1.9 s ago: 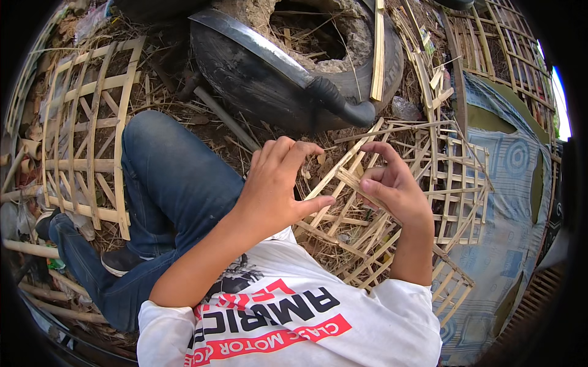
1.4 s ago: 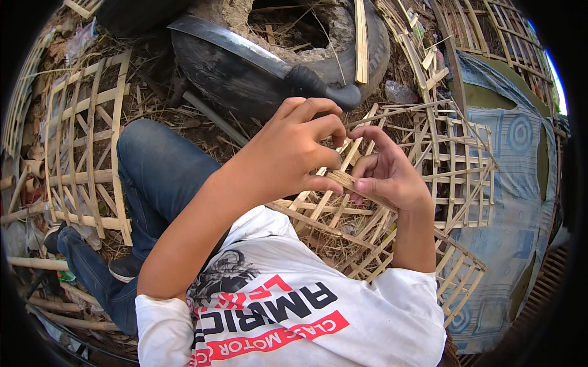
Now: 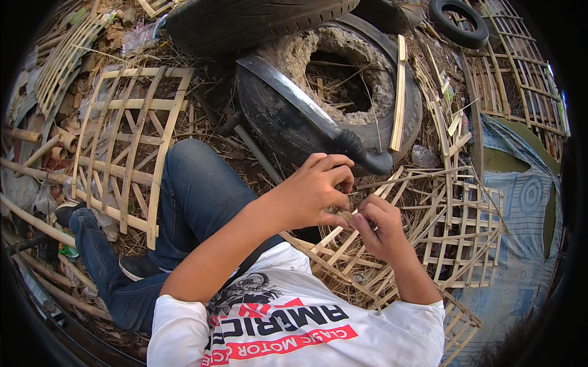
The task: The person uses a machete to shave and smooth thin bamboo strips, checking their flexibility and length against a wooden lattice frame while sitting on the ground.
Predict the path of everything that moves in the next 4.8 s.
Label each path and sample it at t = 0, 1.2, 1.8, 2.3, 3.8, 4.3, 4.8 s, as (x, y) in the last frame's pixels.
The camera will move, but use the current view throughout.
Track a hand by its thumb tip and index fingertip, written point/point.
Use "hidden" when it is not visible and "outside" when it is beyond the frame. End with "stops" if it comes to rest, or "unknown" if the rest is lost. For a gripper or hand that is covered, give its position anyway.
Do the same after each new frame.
long thin bamboo strip: (367, 229) (422, 186) (420, 240) (416, 214) (235, 108) (178, 146) (203, 162)
broken bamboo frame piece: hidden (488, 236) (488, 236) (488, 236) (432, 87) (389, 119) (383, 127)
left hand: (339, 225)/(336, 208) (309, 172)/(316, 135) (370, 227)/(393, 181) (365, 186)/(336, 153) (121, 185)/(114, 198) (95, 182)/(75, 179) (118, 183)/(106, 180)
right hand: (360, 212)/(369, 219) (404, 158)/(403, 161) (366, 209)/(376, 192) (472, 300)/(481, 302) (401, 79)/(422, 91) (365, 121)/(377, 125) (361, 119)/(374, 129)

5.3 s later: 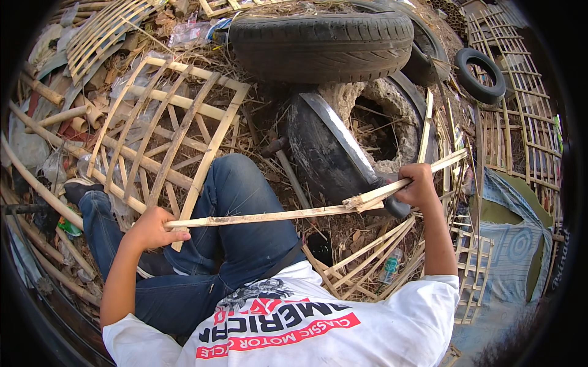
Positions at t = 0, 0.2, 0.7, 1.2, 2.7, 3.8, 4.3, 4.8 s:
machete with black handle: (356, 156) (356, 156) (356, 156) (356, 156) (356, 156) (395, 188) (380, 187) (379, 191)
long thin bamboo strip: (271, 217) (276, 229) (298, 243) (300, 246) (289, 163) (308, 160) (323, 115) (294, 130)
broken bamboo frame piece: (409, 181) (411, 185) (407, 179) (397, 175) hidden hidden hidden hidden
left hand: (187, 237)/(175, 235) (195, 254)/(178, 252) (226, 286)/(205, 288) (236, 294)/(221, 299) (239, 224)/(208, 227) (254, 200)/(218, 192) (273, 187)/(236, 171) (271, 179)/(239, 173)
right hand: (394, 180)/(409, 184) (397, 181)/(414, 187) (397, 172)/(409, 178) (386, 175)/(393, 176) (394, 219)/(396, 189) (378, 235)/(373, 241) (359, 234)/(364, 237) (353, 244)/(357, 240)

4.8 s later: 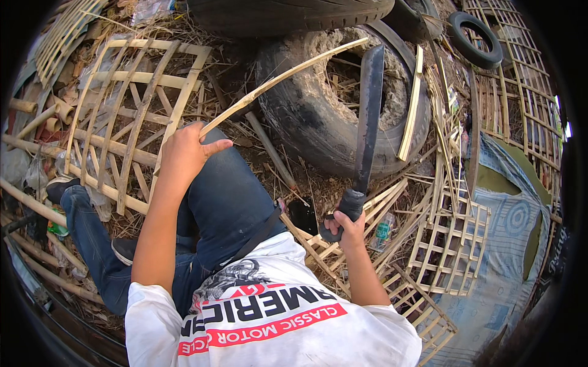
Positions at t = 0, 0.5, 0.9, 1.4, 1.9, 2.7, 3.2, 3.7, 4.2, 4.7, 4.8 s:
machete with black handle: (364, 151) (351, 137) (335, 109) (273, 111) (251, 70) (213, 59) (207, 54) (207, 58) (217, 58) (221, 68) (222, 69)
long thin bamboo strip: (262, 89) (304, 122) (335, 150) (289, 170) stops
left hand: (233, 145)/(199, 142) (270, 157)/(245, 137) (300, 182)/(298, 140) (219, 114)/(217, 79) (224, 105)/(228, 67) (229, 100)/(219, 56) (220, 100)/(211, 54) (221, 100)/(208, 54) (226, 103)/(214, 56) (217, 113)/(206, 66) (216, 114)/(202, 70)
right hand: (335, 212)/(340, 207) (324, 210)/(330, 204) (322, 210)/(329, 190) (307, 141)/(301, 110) (261, 46)/(270, 20) (230, 17)/(232, 6) outside/(208, 15) (198, 7)/(205, 24) (222, 7)/(230, 17) (202, 33)/(217, 32) (200, 36)/(219, 34)

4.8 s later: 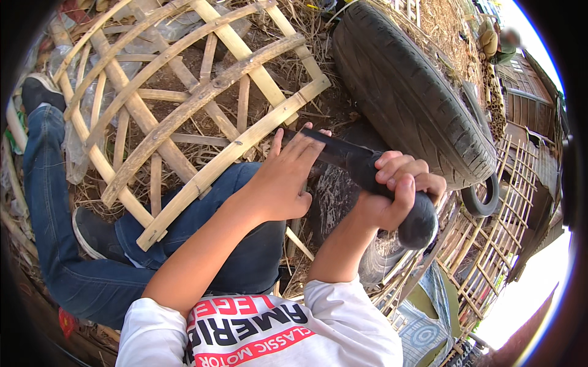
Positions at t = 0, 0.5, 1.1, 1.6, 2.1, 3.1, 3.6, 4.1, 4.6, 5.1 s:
machete with black handle: (347, 158) (326, 214) (299, 228) (296, 230) (298, 226) (382, 297) (388, 297) (394, 289) (368, 266) (356, 259)
long thin bamboo strip: (300, 244) (300, 244) (300, 244) (300, 244) (300, 244) (300, 244) (320, 268) (356, 300) (378, 270) (365, 266)
left hand: (299, 188)/(326, 133) (275, 207)/(282, 169) (281, 182)/(279, 204) (311, 186)/(283, 195) (301, 201)/(286, 208) (285, 218)/(285, 214) (285, 224)/(285, 222) (290, 269)/(299, 255) (314, 247)/(332, 239) (334, 242)/(318, 233)
right hand: (410, 176)/(414, 184) (356, 226)/(365, 226) (290, 250)/(321, 244) (287, 263)/(310, 258) (312, 272)/(321, 264) (330, 315)/(335, 316) (336, 315)/(341, 314) (335, 312)/(340, 312) (315, 302)/(319, 303) (324, 287)/(320, 292)

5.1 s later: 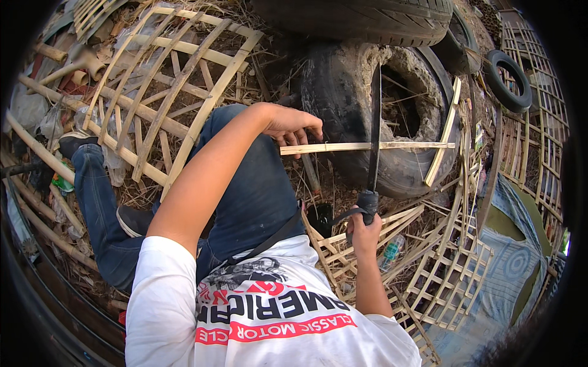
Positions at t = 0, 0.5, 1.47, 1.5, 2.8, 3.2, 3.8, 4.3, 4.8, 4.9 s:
machete with black handle: (373, 161) (373, 161) (379, 145) (378, 144) (398, 152) (400, 138) (395, 143) stops
long thin bamboo strip: (363, 146) (370, 148) (378, 151) (376, 149) (299, 136) (135, 109) (186, 141) (207, 113) (201, 115) (202, 116)
left hand: (321, 137)/(316, 144) (319, 159)/(293, 160) (323, 163)/(308, 158) (323, 164)/(307, 159) (175, 220)/(166, 231) (116, 212)/(115, 226) (104, 108)/(91, 113) (121, 86)/(116, 47) (113, 179)/(87, 178) (112, 175)/(87, 175)
right hand: (354, 207)/(353, 215) (349, 211)/(352, 215) (356, 202)/(363, 199) (356, 202)/(363, 198) (395, 196)/(409, 189) (398, 194)/(421, 170) (170, 150)/(174, 139) (172, 102)/(166, 112) (167, 92)/(172, 88) (167, 92)/(172, 89)

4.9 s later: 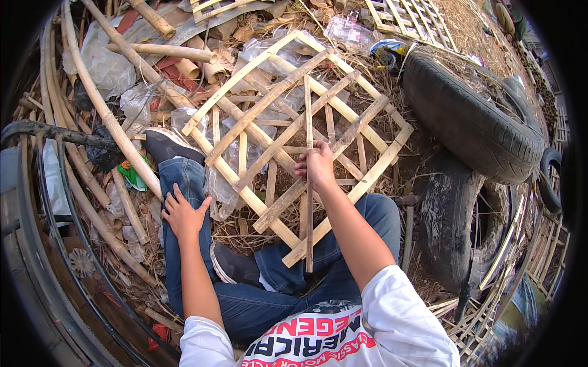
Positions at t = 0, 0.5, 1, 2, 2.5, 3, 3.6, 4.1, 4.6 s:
long thin bamboo strip: (310, 168) (306, 163) (303, 158) (304, 160) (307, 154) (306, 153) (306, 155) (306, 154) (305, 147)
right hand: (309, 146)/(311, 143) (305, 133)/(305, 136) (303, 124)/(299, 131) (304, 120)/(300, 129) stops

